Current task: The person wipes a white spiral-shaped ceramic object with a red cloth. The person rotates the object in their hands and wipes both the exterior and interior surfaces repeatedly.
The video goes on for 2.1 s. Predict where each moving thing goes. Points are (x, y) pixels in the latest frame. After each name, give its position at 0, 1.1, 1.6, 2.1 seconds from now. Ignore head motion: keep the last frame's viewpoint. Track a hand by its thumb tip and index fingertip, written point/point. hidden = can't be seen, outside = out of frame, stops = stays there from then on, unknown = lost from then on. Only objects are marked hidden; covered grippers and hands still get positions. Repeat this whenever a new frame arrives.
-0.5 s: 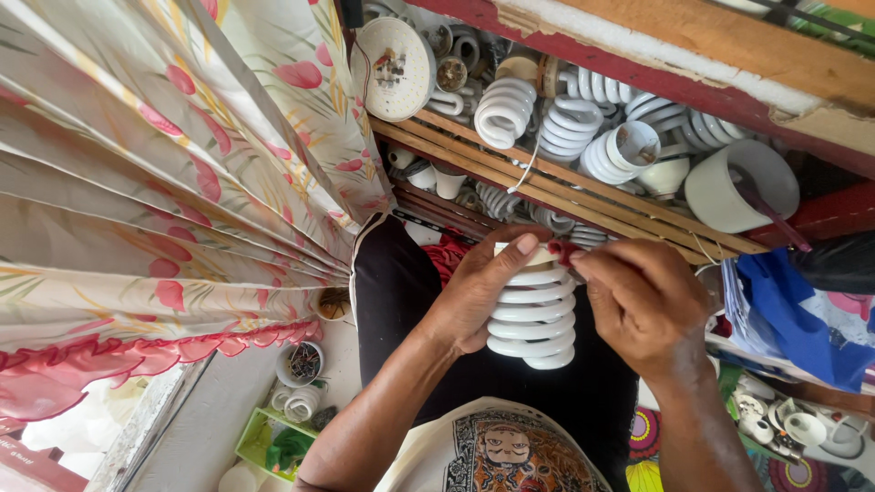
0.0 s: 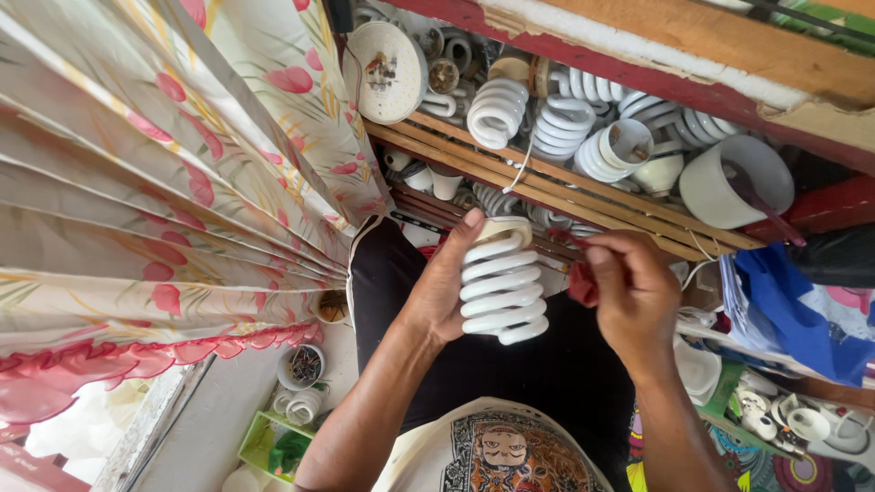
white spiral bulb: (502, 283) (491, 251) (505, 252) (502, 220)
red cloth: (582, 282) (541, 297) (552, 301) (535, 276)
left hand: (503, 229)/(528, 243) (466, 192)/(504, 206) (482, 197)/(516, 211) (494, 199)/(502, 198)
right hand: (598, 246)/(591, 240) (538, 295)/(547, 254) (535, 295)/(551, 276) (530, 270)/(541, 259)

